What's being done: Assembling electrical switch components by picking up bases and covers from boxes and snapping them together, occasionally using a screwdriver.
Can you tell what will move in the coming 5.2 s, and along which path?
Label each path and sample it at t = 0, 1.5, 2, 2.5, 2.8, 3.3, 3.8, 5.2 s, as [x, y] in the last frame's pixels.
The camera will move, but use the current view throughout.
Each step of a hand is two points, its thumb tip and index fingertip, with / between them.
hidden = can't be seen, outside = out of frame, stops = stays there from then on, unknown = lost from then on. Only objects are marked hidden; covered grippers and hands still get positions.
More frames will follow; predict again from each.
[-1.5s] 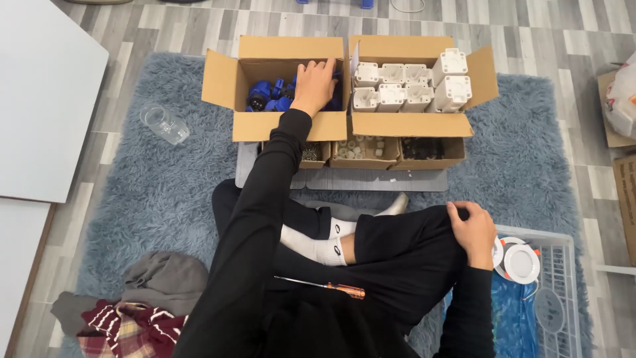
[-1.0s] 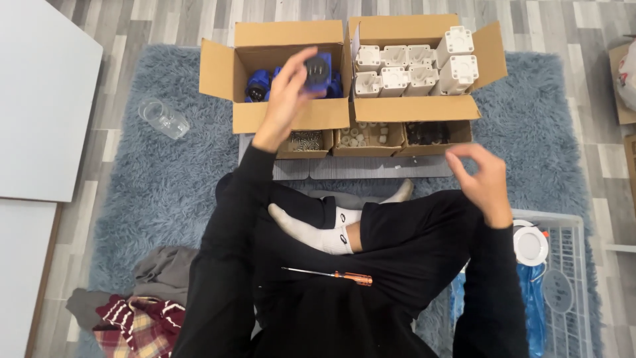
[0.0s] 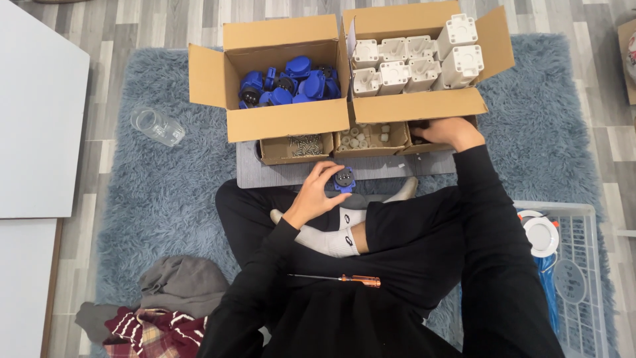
blue socket cover with black core: [344, 179] [342, 156] [342, 156] [342, 156] [342, 156] [342, 156] [342, 156] [345, 161]
thin black gasket: hidden [361, 180] [356, 182] [354, 185] [351, 186] [348, 183] stops
left hand: [348, 197]/[342, 168] [351, 181]/[355, 173] [344, 186]/[348, 179] [347, 188]/[349, 182] [340, 190]/[343, 190] [339, 186]/[342, 185] [337, 184]/[341, 184] [352, 195]/[335, 173]
right hand: [415, 131]/[427, 125] [376, 179]/[375, 174] [367, 186]/[366, 181] [361, 189]/[359, 186] [359, 189]/[359, 184] [358, 187]/[356, 185] stops

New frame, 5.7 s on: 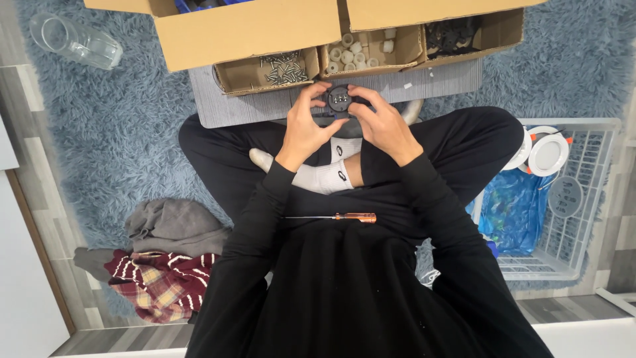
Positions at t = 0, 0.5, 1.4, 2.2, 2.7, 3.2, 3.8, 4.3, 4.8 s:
blue socket cover with black core: [339, 99] [345, 101] [324, 147] [345, 190] [348, 182] [337, 214] [303, 204] [292, 203] [298, 197]
white plastic socket base: hidden hidden outside [366, 159] [371, 175] [351, 193] [308, 184] [307, 188] [314, 185]
left hand: [347, 117]/[324, 89] [345, 114]/[328, 81] [323, 150]/[308, 111] [346, 166]/[343, 128] [350, 171]/[350, 139] [348, 201]/[344, 138] [323, 168]/[307, 124] [312, 157]/[303, 125] [313, 154]/[310, 125]
right hand: [352, 107]/[348, 108] [354, 106]/[354, 107] outside [365, 138]/[356, 115] [364, 141]/[359, 114] [351, 152]/[349, 135] [373, 63]/[370, 39] outside/[364, 0] outside

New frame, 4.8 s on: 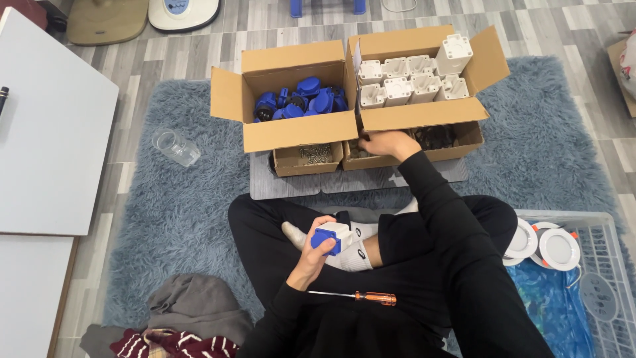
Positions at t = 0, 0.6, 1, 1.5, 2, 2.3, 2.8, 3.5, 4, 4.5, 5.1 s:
blue socket cover with black core: [325, 242] [319, 236] [315, 228] [321, 230] [330, 232] [344, 236] [359, 242] [358, 265] [335, 229] [340, 233] [343, 236]
white plastic socket base: [337, 234] [334, 231] [330, 224] [332, 223] [336, 219] [344, 221] [356, 225] [359, 249] [341, 217] [351, 226] [353, 226]
small white threaded plug: hidden [380, 172] [356, 217] [345, 225] [352, 225] [362, 226] hidden hidden hidden hidden [365, 232]
left hand: [334, 237]/[332, 219] [326, 228]/[327, 217] [321, 219]/[324, 212] [329, 221]/[326, 211] [347, 228]/[336, 210] [365, 241]/[347, 214] [376, 242]/[358, 216] [374, 269]/[370, 240] [347, 230]/[341, 211] [348, 232]/[351, 217] [353, 229]/[352, 216]
right hand: [354, 142]/[367, 139] [373, 173]/[372, 169] [354, 222]/[349, 212] [346, 229]/[344, 222] [353, 228]/[352, 223] [361, 228]/[361, 221] [370, 214]/[361, 220] [363, 230]/[382, 249] outside [400, 315]/[393, 312] [367, 236]/[364, 228]

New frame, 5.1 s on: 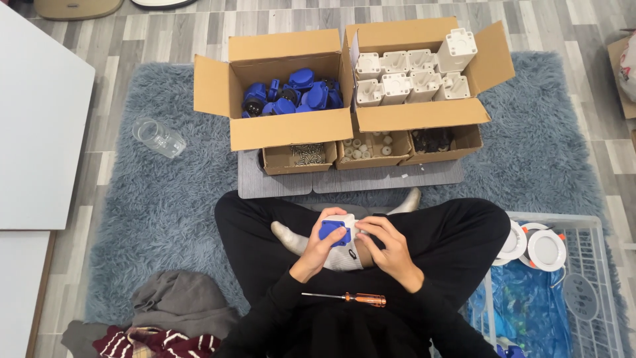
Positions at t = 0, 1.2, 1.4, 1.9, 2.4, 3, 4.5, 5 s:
blue socket cover with black core: [334, 233] [349, 183] stops
white plastic socket base: [344, 223] [345, 193] stops
orange-handled screwdriver: [351, 297] [350, 297] [349, 297] [346, 298] [349, 292] [346, 291] [327, 148] [339, 151]
left hand: [345, 227]/[343, 212] [356, 199]/[345, 173] [356, 198]/[339, 170] [374, 266]/[379, 251] outside outside [322, 228]/[317, 228] [322, 228]/[319, 226]
right hand: [358, 235]/[355, 226] [364, 298]/[361, 291] [367, 301]/[360, 295] [363, 306]/[354, 296] [362, 300]/[357, 295] [360, 297]/[352, 292] [336, 157]/[348, 151] [347, 160]/[358, 155]

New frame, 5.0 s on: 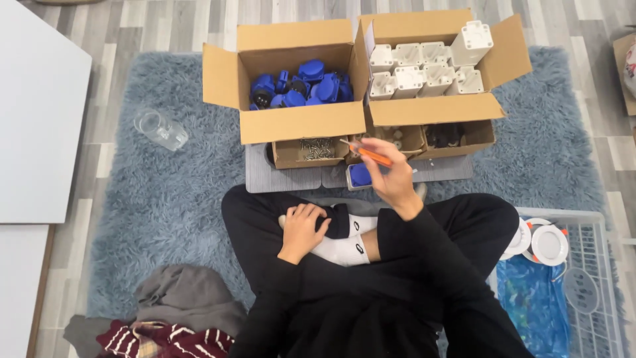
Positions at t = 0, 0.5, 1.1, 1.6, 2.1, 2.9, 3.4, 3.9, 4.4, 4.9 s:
orange-handled screwdriver: [358, 149] [397, 164] [397, 176] [399, 179] [399, 182] [431, 164] [422, 142] [402, 141] [390, 137] [391, 144]
small metal screw: [341, 140] [310, 145] [312, 169] [312, 173] [314, 177] [352, 184] [375, 164] [376, 167] [374, 172] [376, 173]
left hand: [327, 221]/[323, 218] [305, 171]/[298, 155] [312, 169]/[315, 160] [308, 175]/[307, 170] [310, 176]/[311, 172] [347, 192]/[342, 178] [365, 192]/[353, 169] stops
right hand: [359, 155]/[372, 150] [425, 168]/[438, 164] [428, 178]/[441, 172] [430, 180]/[441, 174] [427, 182]/[440, 175] [452, 160]/[497, 130] [431, 135]/[464, 105] [411, 138]/[422, 98] [382, 134]/[392, 96] [406, 139]/[391, 96]

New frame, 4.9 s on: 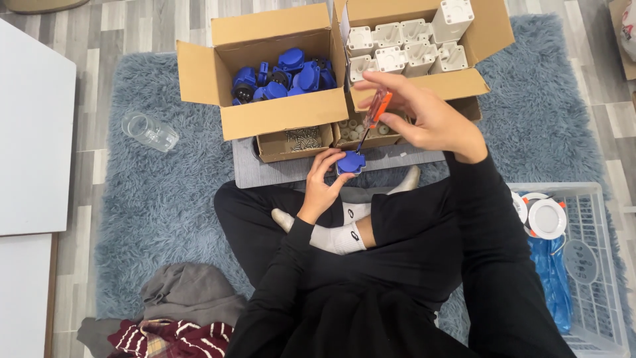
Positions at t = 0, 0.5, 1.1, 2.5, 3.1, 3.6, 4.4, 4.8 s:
right hand: [386, 115]/[364, 72] [353, 115]/[362, 81] [357, 120]/[356, 81] [383, 130]/[351, 93] [372, 130]/[350, 83] [356, 125]/[348, 92] [356, 125]/[349, 87] [366, 130]/[343, 87]

